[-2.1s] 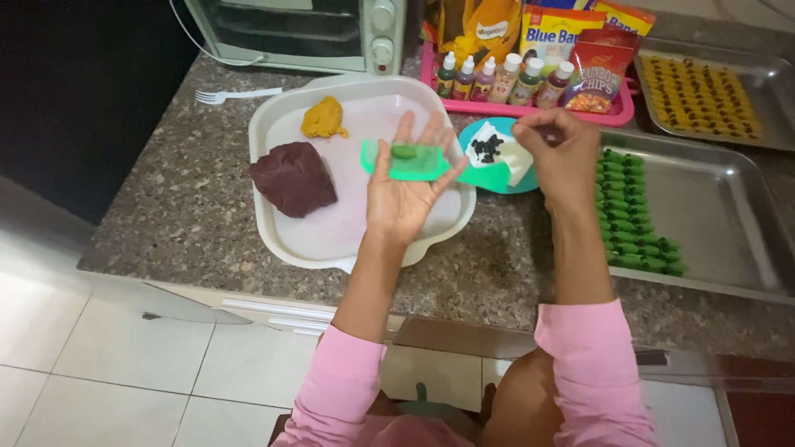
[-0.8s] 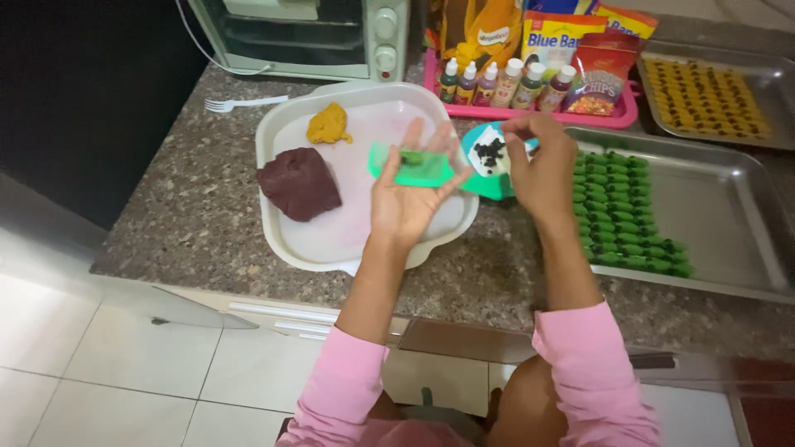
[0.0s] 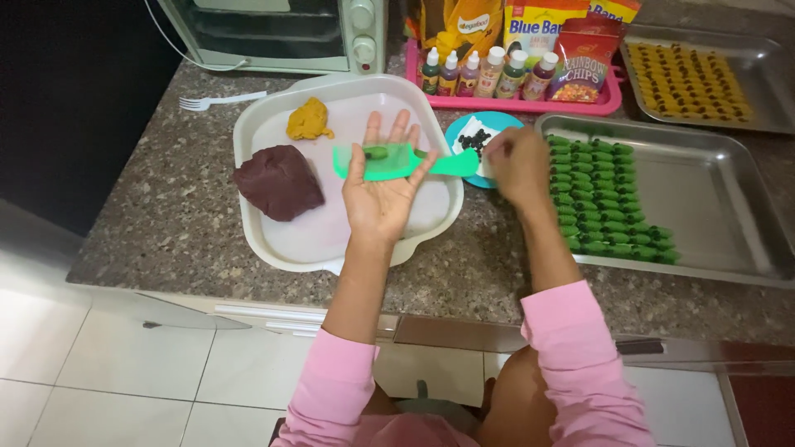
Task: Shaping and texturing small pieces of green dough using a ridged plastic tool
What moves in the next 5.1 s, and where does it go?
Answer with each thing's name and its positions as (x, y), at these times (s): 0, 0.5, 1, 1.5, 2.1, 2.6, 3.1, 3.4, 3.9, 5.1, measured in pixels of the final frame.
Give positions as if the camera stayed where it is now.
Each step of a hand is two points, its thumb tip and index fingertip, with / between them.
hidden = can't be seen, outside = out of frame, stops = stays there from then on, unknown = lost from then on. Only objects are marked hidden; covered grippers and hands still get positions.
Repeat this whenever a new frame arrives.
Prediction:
green plastic comb: (404, 163) (419, 178) (413, 177) (415, 172) (428, 174) (438, 174) (437, 174) (436, 171) (380, 149) (393, 151)
small green dough piece: (375, 153) (418, 159) (428, 162) (415, 156) (466, 151) (670, 208) (666, 219) (669, 220) (648, 221) (648, 221)
left hand: (356, 142)/(376, 114) (402, 141)/(434, 130) (400, 133)/(433, 128) (388, 138)/(427, 121) (384, 140)/(431, 125) (392, 138)/(442, 128) (394, 137)/(441, 128) (391, 137)/(439, 125) (326, 149)/(348, 112) (336, 148)/(360, 112)
right hand: (494, 148)/(485, 151) (425, 149)/(425, 145) (418, 156)/(413, 152) (412, 165)/(417, 143) (463, 158)/(469, 141) (672, 213)/(667, 204) (668, 219)/(663, 214) (669, 220)/(663, 215) (534, 175)/(520, 166) (429, 181)/(428, 168)

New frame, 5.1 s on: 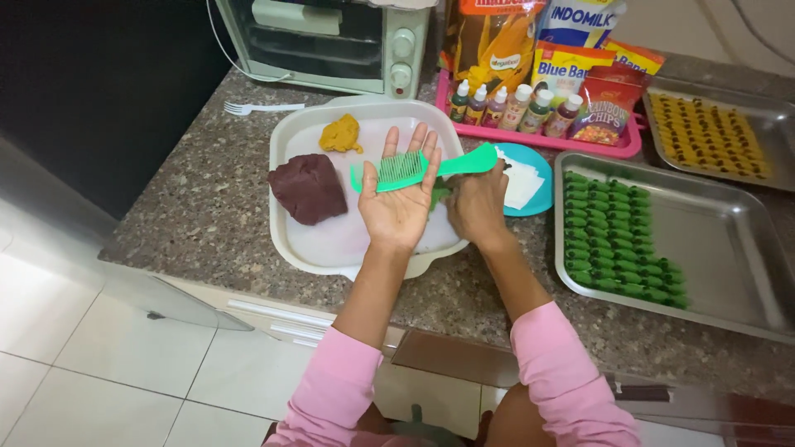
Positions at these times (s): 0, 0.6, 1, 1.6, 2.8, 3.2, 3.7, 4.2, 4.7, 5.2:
green plastic comb: (420, 169) (416, 167) (416, 173) (424, 172) (437, 179) (438, 182) (436, 179) (436, 180) (422, 178) (444, 186)
small green dough piece: hidden (448, 196) (401, 202) (405, 202) (413, 209) (414, 217) (410, 210) (408, 217) (415, 209) hidden
left hand: (368, 160)/(394, 130) (363, 159)/(388, 129) (366, 156)/(396, 129) (387, 153)/(406, 128) (398, 156)/(433, 132) (402, 156)/(436, 135) (399, 157)/(431, 135) (399, 158)/(432, 137) (398, 157)/(431, 142) (383, 157)/(424, 130)
right hand: (449, 201)/(449, 189) (452, 206)/(450, 192) (423, 210)/(401, 192) (427, 210)/(417, 195) (407, 215)/(407, 202) (409, 216)/(408, 215) (413, 211)/(416, 208) (407, 221)/(408, 215) (431, 159)/(414, 133) (327, 203)/(314, 131)

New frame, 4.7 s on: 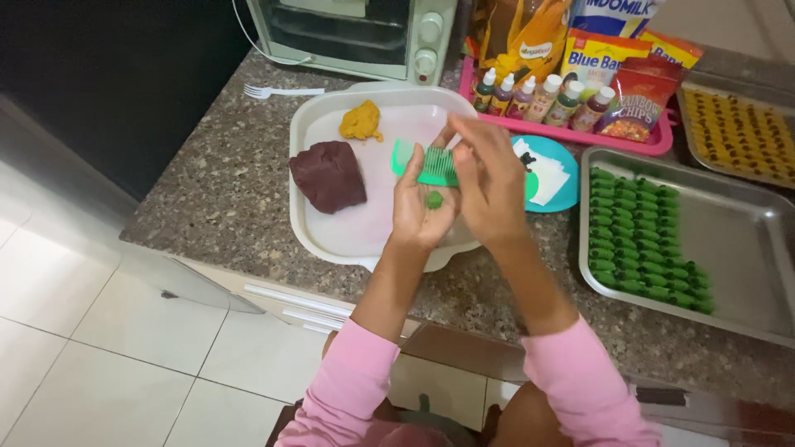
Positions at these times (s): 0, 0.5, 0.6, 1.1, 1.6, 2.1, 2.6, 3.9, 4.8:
green plastic comb: (442, 169) (466, 178) (487, 186) (482, 180) (501, 191) (496, 192) (494, 188) (442, 175) (455, 178)
small green dough piece: (434, 200) hidden hidden hidden (434, 201) hidden hidden (442, 165) (448, 162)
left hand: (419, 146)/(454, 131) (405, 145)/(448, 119) (400, 143)/(449, 114) (401, 148)/(425, 112) (403, 142)/(450, 123) (387, 139)/(441, 121) (400, 145)/(446, 124) (405, 144)/(434, 122) (422, 143)/(454, 121)
right hand: (459, 149)/(441, 122) (349, 192)/(337, 117) (390, 146)/(387, 81) (430, 137)/(426, 80) (421, 120)/(437, 74) (413, 131)/(438, 84) (401, 160)/(419, 111) (452, 143)/(440, 112) (477, 104)/(469, 79)

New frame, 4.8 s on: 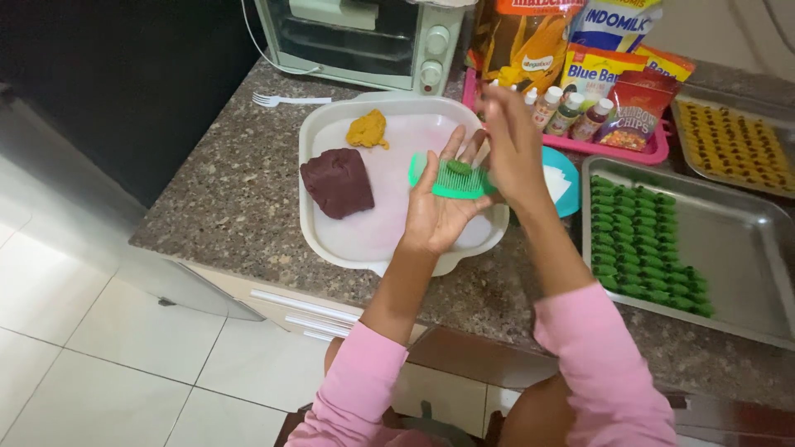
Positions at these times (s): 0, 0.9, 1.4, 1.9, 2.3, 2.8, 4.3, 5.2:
green plastic comb: (466, 183) (465, 184) (467, 184) (466, 178) (452, 171) (458, 173) (474, 188) (459, 174)
small green dough piece: (458, 168) (459, 175) (458, 172) (446, 171) (433, 171) (438, 172) (462, 182) (438, 174)
left hand: (434, 149)/(464, 128) (444, 154)/(462, 131) (443, 155)/(460, 129) (427, 151)/(443, 126) (413, 153)/(422, 126) (420, 154)/(430, 126) (457, 159)/(474, 138) (420, 154)/(430, 129)
right hand: (490, 111)/(481, 87) (453, 182)/(468, 146) (457, 184)/(481, 136) (563, 133)/(560, 116) (552, 170)/(575, 141) (541, 179)/(561, 141) (509, 166)/(533, 108) (533, 189)/(549, 157)

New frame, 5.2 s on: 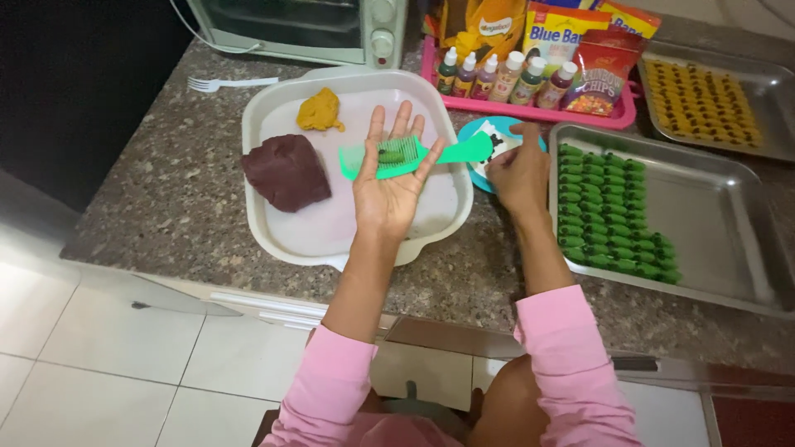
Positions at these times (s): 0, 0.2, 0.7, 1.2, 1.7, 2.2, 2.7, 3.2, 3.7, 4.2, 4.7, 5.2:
green plastic comb: (414, 155) (413, 155) (416, 165) (422, 169) (417, 163) (418, 166) (457, 178) (456, 177) (454, 175) (405, 147) (395, 149) (397, 148)
small green dough piece: (391, 156) (391, 156) (411, 161) (419, 161) (412, 161) (435, 159) (675, 192) (670, 229) (663, 229) stops
left hand: (369, 137)/(379, 107) (371, 136)/(382, 108) (397, 141)/(415, 115) (403, 139)/(423, 113) (389, 134)/(420, 110) (396, 133)/(435, 113) (416, 134)/(461, 125) (418, 136)/(461, 128) (415, 136)/(457, 127) (361, 138)/(385, 109) (346, 144)/(364, 110) (346, 148)/(368, 114)
right hand: (497, 165)/(510, 129) (515, 149)/(531, 114) (407, 166)/(427, 121) (407, 166)/(425, 122) (415, 173)/(442, 116) (440, 166)/(468, 112) (653, 190)/(716, 150) (678, 231)/(700, 200) (666, 232)/(685, 199) (667, 183)/(677, 155) (445, 182)/(434, 151) (438, 191)/(421, 158)

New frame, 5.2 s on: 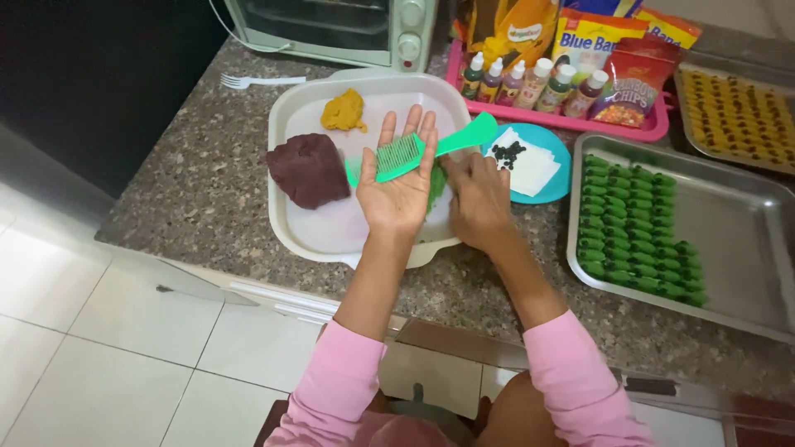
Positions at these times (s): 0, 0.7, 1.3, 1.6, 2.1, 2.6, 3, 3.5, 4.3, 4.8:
green plastic comb: (417, 150) (415, 150) (418, 150) (409, 143) (414, 147) (414, 146) (414, 143) (417, 146) (432, 146) (441, 155)
small green dough piece: hidden (440, 187) (398, 185) (395, 183) (400, 187) (399, 184) (398, 183) (401, 185) (405, 189) hidden
left hand: (367, 148)/(391, 115) (365, 147)/(389, 116) (366, 145)/(391, 114) (365, 139)/(380, 112) (368, 141)/(385, 113) (367, 139)/(384, 111) (366, 138)/(384, 108) (372, 135)/(392, 108) (388, 127)/(416, 95) (399, 133)/(429, 103)
right hand: (456, 195)/(441, 161) (457, 199)/(444, 194) (442, 201)/(409, 174) (454, 204)/(429, 193) (458, 196)/(436, 163) (454, 202)/(440, 195) (465, 192)/(446, 190) (423, 210)/(397, 192) (410, 187)/(408, 180) (399, 197)/(399, 189)

